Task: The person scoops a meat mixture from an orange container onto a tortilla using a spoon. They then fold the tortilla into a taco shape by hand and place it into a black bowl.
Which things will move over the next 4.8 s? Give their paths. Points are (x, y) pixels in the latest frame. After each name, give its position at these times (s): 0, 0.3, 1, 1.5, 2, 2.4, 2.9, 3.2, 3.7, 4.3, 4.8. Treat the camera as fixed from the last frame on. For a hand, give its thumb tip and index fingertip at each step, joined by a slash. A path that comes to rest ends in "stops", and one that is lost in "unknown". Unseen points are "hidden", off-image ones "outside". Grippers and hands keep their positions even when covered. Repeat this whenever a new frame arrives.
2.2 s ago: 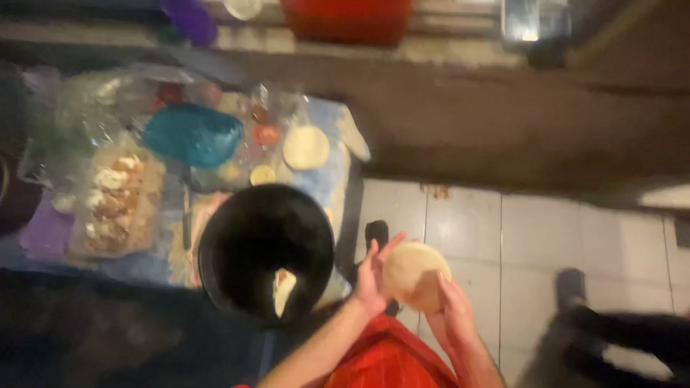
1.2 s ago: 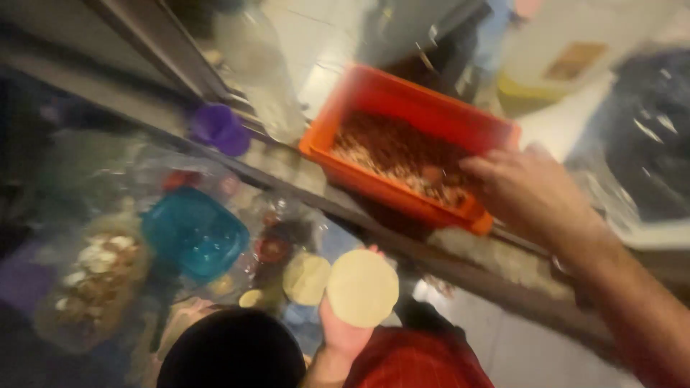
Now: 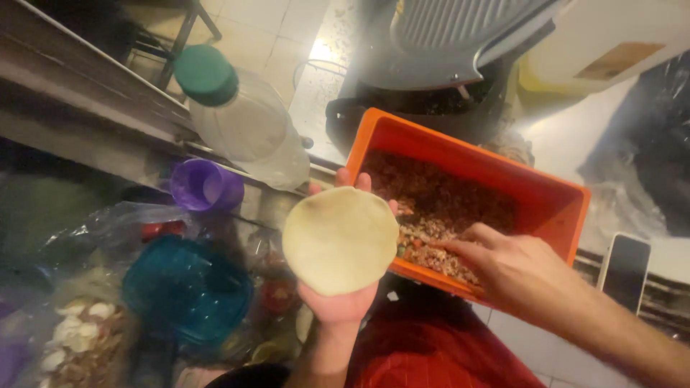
round tortilla: (340, 240) (350, 244) (398, 228) (435, 238) (436, 235) (438, 238) (413, 241) (388, 237) (379, 227) (401, 230) (440, 227)
metal spoon with black handle: (453, 238) (456, 252) (506, 218) (494, 246) (506, 251) (505, 251) (537, 225) (477, 244) (475, 269) (548, 225) (521, 229)
left hand: (302, 271)/(314, 189) (321, 259)/(338, 186) (360, 209)/(375, 161) (395, 211)/(410, 175) (399, 207)/(418, 172) (395, 212)/(423, 171) (377, 221)/(398, 178) (348, 225)/(369, 173) (345, 211)/(353, 167) (355, 213)/(381, 169) (407, 198)/(419, 165)
right hand: (459, 287)/(440, 247) (474, 265)/(453, 253) (569, 229)/(530, 219) (538, 286)/(536, 264) (575, 273)/(550, 259) (556, 273)/(541, 255) (592, 240)/(578, 244) (502, 265)/(475, 237) (511, 299)/(493, 273) (612, 242)/(585, 230) (591, 249)/(563, 257)

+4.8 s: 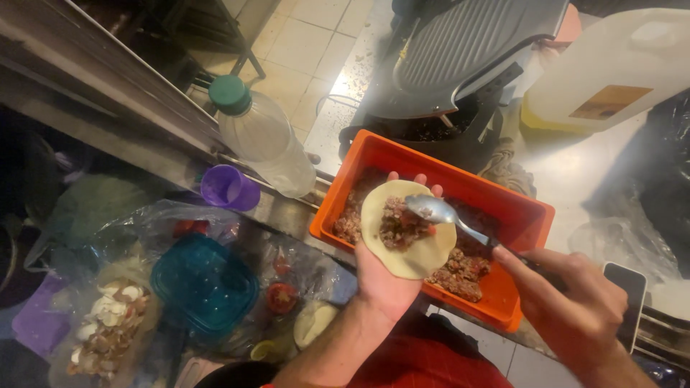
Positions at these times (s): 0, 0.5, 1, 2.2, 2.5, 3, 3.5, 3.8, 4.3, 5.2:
round tortilla: (408, 228) (412, 231) (404, 224) (397, 234) (380, 265) (353, 333) outside outside outside outside
metal spoon with black handle: (470, 231) (446, 243) (452, 245) (520, 227) (489, 228) (448, 246) hidden hidden hidden hidden
left hand: (381, 202)/(393, 176) (384, 207)/(404, 176) (373, 203)/(392, 169) (371, 211)/(387, 180) (354, 245)/(367, 210) (323, 317)/(340, 282) outside/(358, 364) outside outside outside
right hand: (529, 251)/(502, 254) (500, 266)/(473, 257) (490, 280)/(484, 271) (574, 267)/(550, 253) (517, 263)/(509, 239) (483, 266)/(473, 250) (378, 383)/(373, 361) outside (383, 366)/(374, 367) outside

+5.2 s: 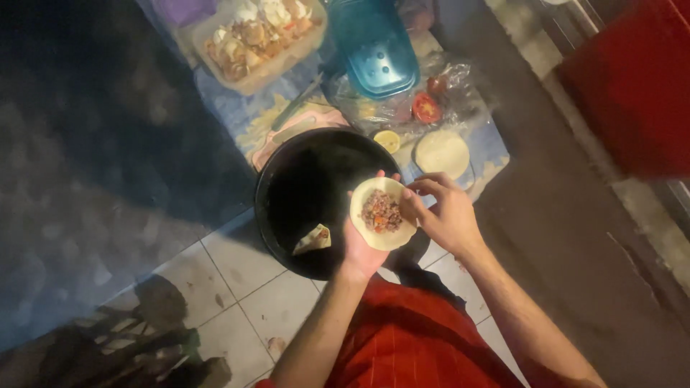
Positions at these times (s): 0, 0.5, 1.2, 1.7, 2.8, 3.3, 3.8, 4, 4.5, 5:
round tortilla: (383, 213) (339, 230) (360, 229) (342, 232) (299, 225) (334, 213) (326, 209) (322, 203) (328, 201) (331, 190)
orange container of meat mixture: (631, 97) (631, 97) (631, 97) (631, 97) (631, 97) (615, 145) (601, 185) (529, 226) (480, 242) (485, 152)
stack of tortillas: (442, 155) (442, 155) (430, 168) (326, 117) (259, 114) stops
left hand: (349, 193)/(379, 174) (310, 211)/(341, 194) (324, 220)/(345, 200) (309, 229)/(332, 207) (273, 206)/(302, 191) (307, 189)/(335, 179) (301, 184)/(330, 176) (298, 180)/(325, 173) (305, 173)/(334, 169) (306, 166)/(335, 160)
right hand: (405, 192)/(408, 191) (663, 194)/(660, 200) (430, 169)/(453, 163) (327, 113)/(336, 93) (363, 58)/(360, 37) unknown

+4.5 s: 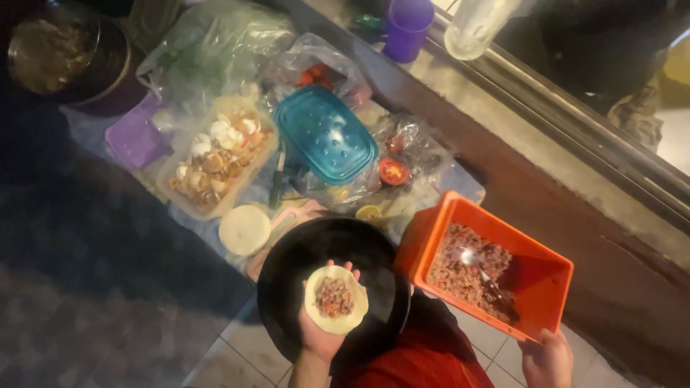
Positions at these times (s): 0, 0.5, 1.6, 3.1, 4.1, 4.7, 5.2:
round tortilla: (335, 299) (334, 287) (314, 294) (293, 305) (374, 242) (430, 197) (443, 186)
orange container of meat mixture: (491, 267) (462, 191) (454, 186) stops
left hand: (305, 280)/(330, 262) (303, 273)/(329, 254) (293, 291)/(308, 264) (246, 316)/(272, 285) (326, 238)/(358, 213) (389, 181)/(420, 163) (395, 176)/(427, 158)
right hand: (522, 337)/(527, 333) (497, 264)/(510, 255) (335, 307)/(325, 300) (357, 312)/(355, 298) (437, 225)/(429, 212) (436, 203)/(431, 186) (481, 176)/(472, 162)

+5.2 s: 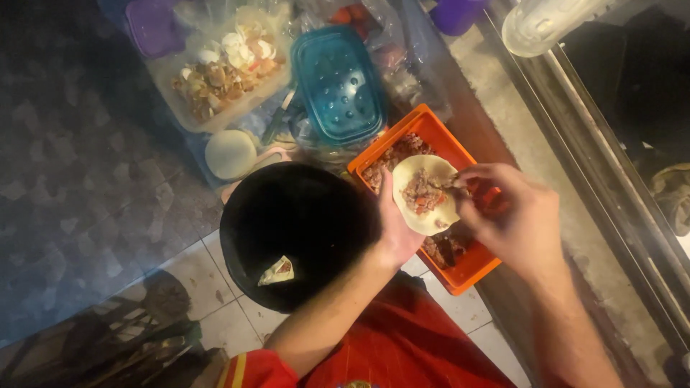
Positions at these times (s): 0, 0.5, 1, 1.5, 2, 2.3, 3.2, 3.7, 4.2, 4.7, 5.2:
round tortilla: (427, 194) (426, 202) (422, 199) (414, 200) (421, 201) (423, 203) (414, 204) (398, 197) (393, 195) (379, 188) (372, 189)
left hand: (380, 166)/(425, 159) (389, 171)/(430, 164) (372, 171)/(414, 160) (376, 171)/(419, 163) (373, 177)/(416, 166) (377, 179)/(417, 170) (375, 178)/(407, 164) (356, 180)/(387, 157) (348, 178)/(380, 151) (333, 178)/(365, 154) (321, 174)/(361, 148)
right hand: (460, 201)/(456, 183) (427, 207)/(430, 192) (470, 229)/(469, 211) (409, 212)/(407, 201) (438, 227)/(436, 216) (443, 222)/(442, 210) (431, 215)/(429, 199) (405, 224)/(401, 215) (404, 238)/(391, 219) (384, 227)/(370, 209) (378, 206)/(385, 182)

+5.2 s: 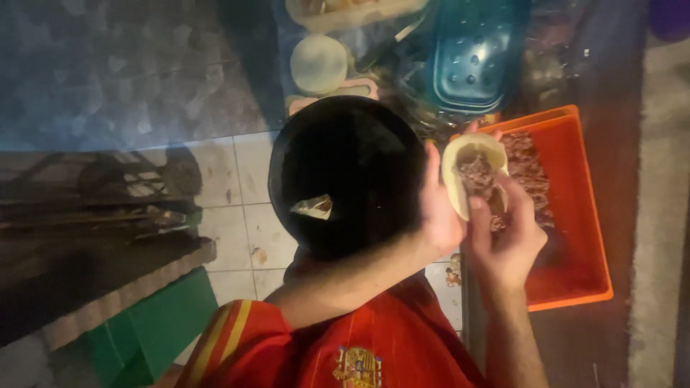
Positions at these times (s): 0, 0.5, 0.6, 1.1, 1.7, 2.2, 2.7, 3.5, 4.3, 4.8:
round tortilla: (475, 176) (477, 181) (479, 181) (490, 190) (466, 186) (475, 182) (490, 169) (495, 198) (516, 223) (526, 224)
left hand: (428, 133)/(480, 124) (435, 149)/(483, 148) (434, 150)/(485, 153) (445, 150)/(507, 142) (429, 152)/(477, 141) (431, 146)/(484, 136) (446, 138)/(501, 136) (502, 227)/(500, 191) (505, 236)/(498, 217) (514, 236)/(503, 215)
right hand: (473, 197)/(499, 176) (493, 204)/(489, 196) (484, 207)/(491, 199) (521, 196)/(529, 192) (462, 222)/(457, 209) (468, 220)/(470, 204) (494, 203)/(498, 206) (512, 226)/(531, 213) (521, 254)/(558, 220) (556, 256)/(572, 240)

